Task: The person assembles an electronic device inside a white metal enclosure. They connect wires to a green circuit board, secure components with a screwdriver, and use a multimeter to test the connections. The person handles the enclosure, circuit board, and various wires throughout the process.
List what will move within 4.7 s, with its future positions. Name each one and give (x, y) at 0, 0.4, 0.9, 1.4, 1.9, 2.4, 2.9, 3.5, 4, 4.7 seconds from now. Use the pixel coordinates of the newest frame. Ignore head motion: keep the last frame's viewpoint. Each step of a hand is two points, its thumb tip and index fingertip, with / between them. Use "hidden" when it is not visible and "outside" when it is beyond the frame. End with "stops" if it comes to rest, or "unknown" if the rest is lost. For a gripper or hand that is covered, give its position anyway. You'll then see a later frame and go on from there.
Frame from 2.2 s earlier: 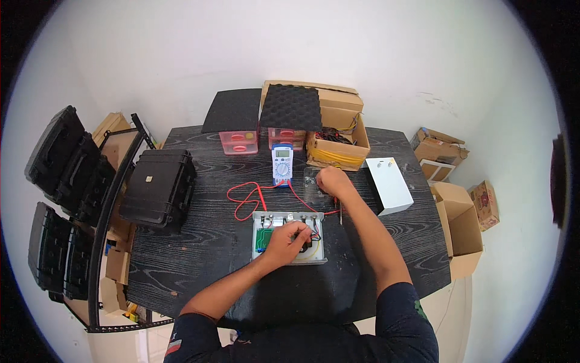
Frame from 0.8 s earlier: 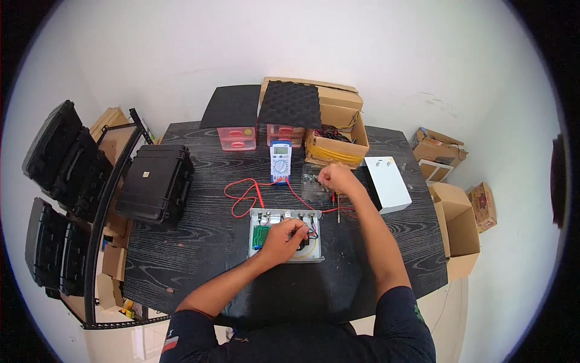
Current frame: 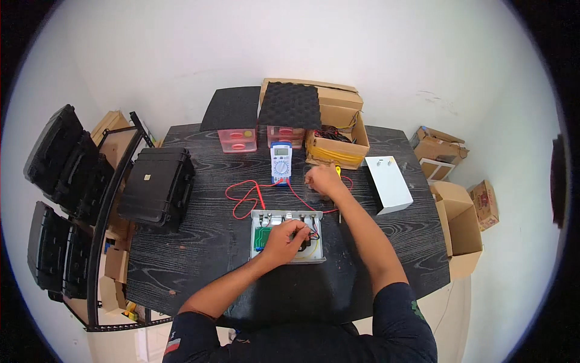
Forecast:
left hand: (308, 230)/(306, 233) (308, 230)/(307, 233) (307, 229)/(306, 231) (309, 234)/(307, 234) (312, 240)/(311, 237) (311, 239)/(308, 234) (307, 239)/(315, 226) (296, 230)/(299, 225) (301, 231)/(300, 230) (297, 236)/(301, 231)
right hand: (313, 186)/(310, 185) (314, 184)/(312, 184) (311, 190)/(311, 187) (315, 227)/(312, 225) (317, 233)/(315, 231) (317, 236)/(315, 232) (316, 231)/(310, 229) (306, 249)/(311, 230) stops

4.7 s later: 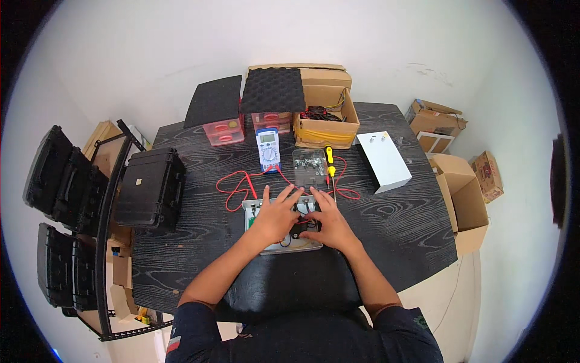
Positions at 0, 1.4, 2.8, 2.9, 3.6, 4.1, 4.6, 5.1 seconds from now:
open white metal enclosure with circuit board: (283, 226) (283, 225) (283, 226) (283, 226) (283, 225) (278, 235) (281, 238) (285, 231)
left hand: (293, 223)/(296, 217) (287, 212)/(287, 208) (279, 214)/(286, 205) (279, 215)/(286, 205) (278, 255)/(286, 197) (277, 259)/(282, 200) (280, 266)/(290, 206) (282, 260)/(296, 207)
right hand: (304, 236)/(307, 217) (315, 210)/(312, 204) (313, 214)/(305, 208) (315, 207)/(307, 201) (320, 216)/(317, 200) (309, 217)/(302, 209) (308, 221)/(300, 213) (314, 214)/(309, 205)

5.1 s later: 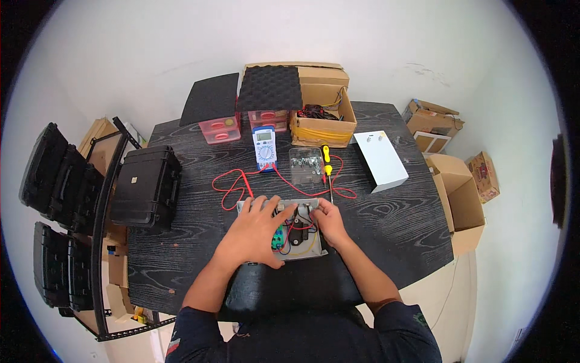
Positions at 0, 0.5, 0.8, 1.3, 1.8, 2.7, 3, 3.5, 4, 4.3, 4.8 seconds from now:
left hand: (278, 259)/(292, 206) (275, 259)/(289, 204) (272, 256)/(287, 203) (269, 256)/(287, 203) (296, 219)/(300, 212) (282, 202)/(281, 202) (282, 202)/(282, 202) (287, 215)/(289, 214) (292, 215)/(291, 218) (293, 215)/(292, 218) (293, 214)/(294, 207)
right hand: (310, 213)/(305, 204) (311, 210)/(307, 203) (321, 204)/(319, 196) (321, 207)/(319, 200) (302, 205)/(300, 200) (293, 218)/(296, 217) (294, 217)/(298, 216) (297, 205)/(294, 202) (299, 210)/(296, 203) (301, 210)/(298, 204) (302, 205)/(298, 204)

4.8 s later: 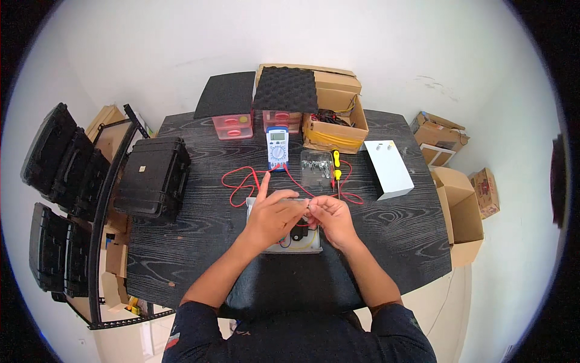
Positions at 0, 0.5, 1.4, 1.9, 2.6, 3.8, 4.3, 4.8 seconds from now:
open white metal enclosure with circuit board: (284, 226) (284, 226) (284, 226) (285, 227) (285, 227) (285, 226) (302, 202) (293, 207)
left hand: (302, 214)/(304, 208) (294, 217)/(295, 214) (296, 224)/(295, 220) (287, 251)/(291, 202) (282, 260)/(293, 207) (282, 256)/(296, 215) (291, 248)/(299, 195) (285, 249)/(291, 197)
right hand: (311, 207)/(307, 205) (305, 235)/(308, 217) (306, 241)/(310, 224) (306, 243)/(305, 220) (306, 242)/(302, 221) (305, 238)/(303, 220) (312, 203)/(311, 192) (304, 199)/(304, 195)

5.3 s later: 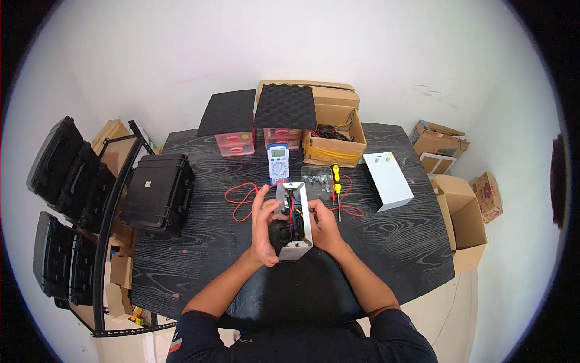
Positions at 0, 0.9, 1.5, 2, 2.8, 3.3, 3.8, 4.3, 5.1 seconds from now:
left hand: (277, 260)/(275, 199) (284, 244)/(302, 213) stops
right hand: (304, 212)/(304, 209) (301, 213)/(302, 210) (307, 179)/(307, 178) (306, 180)/(306, 180) (298, 213)/(299, 209) stops

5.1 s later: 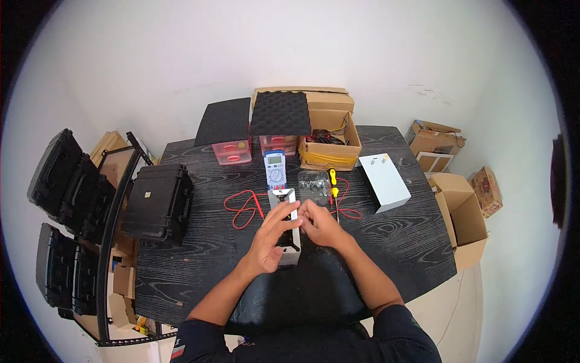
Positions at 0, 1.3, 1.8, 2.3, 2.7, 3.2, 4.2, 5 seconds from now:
open white metal enclosure with circuit board: (285, 226) (290, 242) (289, 245) (289, 245) hidden hidden (289, 245) (289, 245)
yellow and black screwdriver: (335, 192) (335, 191) (338, 193) (312, 220) (312, 223) (304, 221) (312, 235) (303, 238)
left hand: (281, 248)/(300, 219) (290, 268)/(298, 212) (293, 270)/(298, 215) (295, 275)/(291, 215) unknown
right hand: (298, 218)/(301, 215) (332, 185)/(341, 175) (343, 191)/(352, 164) (318, 225)/(332, 195) (319, 228)/(333, 202) (310, 228)/(315, 201) (315, 240)/(330, 209) (309, 247)/(312, 220)

